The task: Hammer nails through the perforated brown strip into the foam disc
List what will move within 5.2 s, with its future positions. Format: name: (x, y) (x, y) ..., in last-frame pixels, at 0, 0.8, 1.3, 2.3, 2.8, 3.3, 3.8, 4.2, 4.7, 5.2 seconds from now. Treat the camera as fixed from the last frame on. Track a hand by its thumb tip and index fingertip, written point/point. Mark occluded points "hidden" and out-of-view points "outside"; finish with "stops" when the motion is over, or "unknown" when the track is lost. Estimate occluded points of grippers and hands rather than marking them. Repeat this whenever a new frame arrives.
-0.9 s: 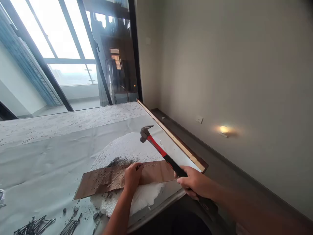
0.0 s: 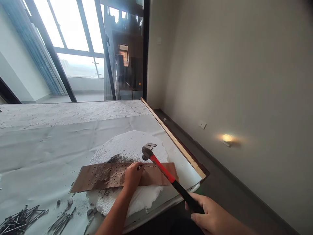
claw hammer with red and black handle: (169, 177) (168, 171) (162, 181) (169, 173) (163, 184) (162, 184) (166, 191) (168, 193) stops
left hand: (143, 165)/(145, 166) (143, 165)/(146, 167) (143, 166)/(145, 168) (143, 167)/(145, 168) (142, 169)/(144, 171) (135, 167)/(137, 163) (98, 225)/(101, 224) outside outside/(51, 231) (51, 234)/outside
right hand: (194, 220)/(186, 213) (189, 212)/(184, 207) (187, 221)/(180, 216) (189, 215)/(185, 211) (189, 224)/(184, 220) (184, 224)/(181, 221) outside outside stops

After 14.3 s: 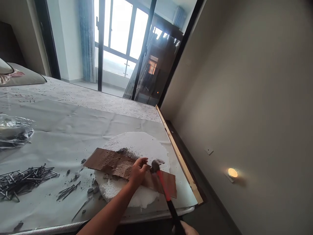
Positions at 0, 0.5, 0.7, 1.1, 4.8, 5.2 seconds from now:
left hand: (145, 166)/(148, 160) (123, 180)/(128, 176) (78, 190)/(81, 186) (70, 189)/(71, 193) (152, 173)/(154, 177) (148, 170)/(152, 167)

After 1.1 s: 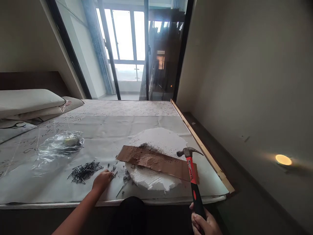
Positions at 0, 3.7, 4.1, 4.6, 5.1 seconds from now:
left hand: (111, 175)/(113, 178) (170, 160)/(173, 164) (166, 159)/(169, 156) (139, 175)/(143, 175) (107, 179)/(110, 180)

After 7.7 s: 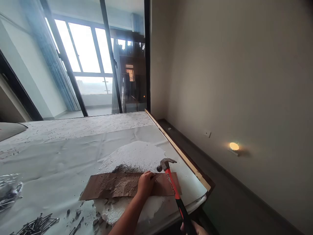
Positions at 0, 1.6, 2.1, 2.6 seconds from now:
left hand: (155, 176)/(157, 179) (145, 178)/(147, 170) outside/(83, 232) outside

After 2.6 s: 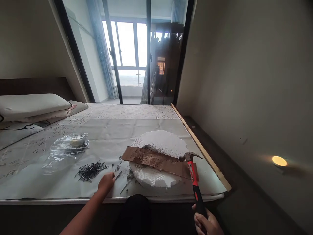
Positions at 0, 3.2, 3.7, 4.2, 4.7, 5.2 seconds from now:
claw hammer with red and black handle: (194, 180) hidden hidden hidden (199, 177) (202, 177)
thin metal nail: (117, 176) (177, 157) (171, 155) hidden hidden hidden
left hand: (113, 178)/(114, 180) (176, 160)/(179, 164) (171, 157)/(174, 156) (172, 164)/(177, 163) (118, 175)/(119, 174) (118, 174)/(118, 178)

